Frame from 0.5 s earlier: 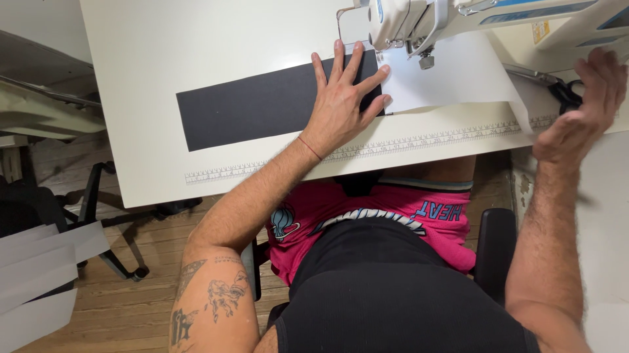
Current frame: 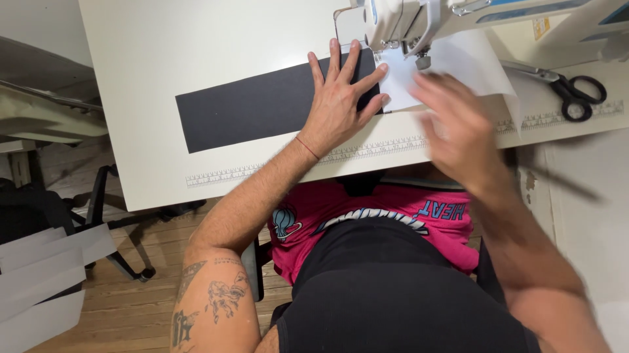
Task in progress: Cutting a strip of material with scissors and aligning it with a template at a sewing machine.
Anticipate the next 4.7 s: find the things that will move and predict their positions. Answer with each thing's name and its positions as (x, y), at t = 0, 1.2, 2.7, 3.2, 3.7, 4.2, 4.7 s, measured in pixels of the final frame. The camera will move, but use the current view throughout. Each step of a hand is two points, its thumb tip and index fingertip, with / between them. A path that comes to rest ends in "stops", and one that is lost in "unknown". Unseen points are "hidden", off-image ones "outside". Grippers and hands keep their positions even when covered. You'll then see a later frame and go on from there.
black and white fabric strip: (300, 100) (291, 76) (278, 53) (257, 82) (292, 60) (298, 122) (299, 115)
black-handled scissors: (558, 83) (558, 83) (558, 83) (556, 79) (560, 82) (475, 148) (344, 136)
left hand: (386, 97)/(386, 67) (385, 76)/(372, 38) (391, 85)/outside (365, 58)/outside (311, 55)/(270, 13) (315, 92)/(261, 107) (286, 85)/(254, 69)
right hand: (420, 111)/(411, 87) (397, 66)/(407, 45) (536, 110)/(545, 70) (569, 101)/(570, 83) (577, 110)/(581, 89) (467, 179)/(473, 172) (349, 137)/(355, 173)

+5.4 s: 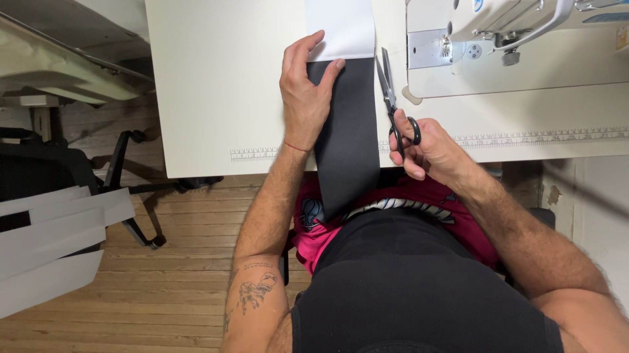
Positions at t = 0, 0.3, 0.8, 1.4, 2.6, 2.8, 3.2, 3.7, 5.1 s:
black and white fabric strip: (350, 100) (350, 102) (319, 94) (317, 104) outside outside outside outside (323, 301)
black-handled scissors: (392, 108) (388, 105) (430, 134) (508, 116) hidden hidden hidden hidden (536, 257)
left hand: (339, 60)/(323, 35) (340, 63)/(324, 37) (301, 59)/(277, 33) (297, 72)/(270, 44) outside outside outside outside (306, 315)/(231, 292)
right hand: (396, 111)/(394, 149) (387, 113)/(389, 147) (443, 158)/(446, 153) (515, 137)/(529, 125) unknown

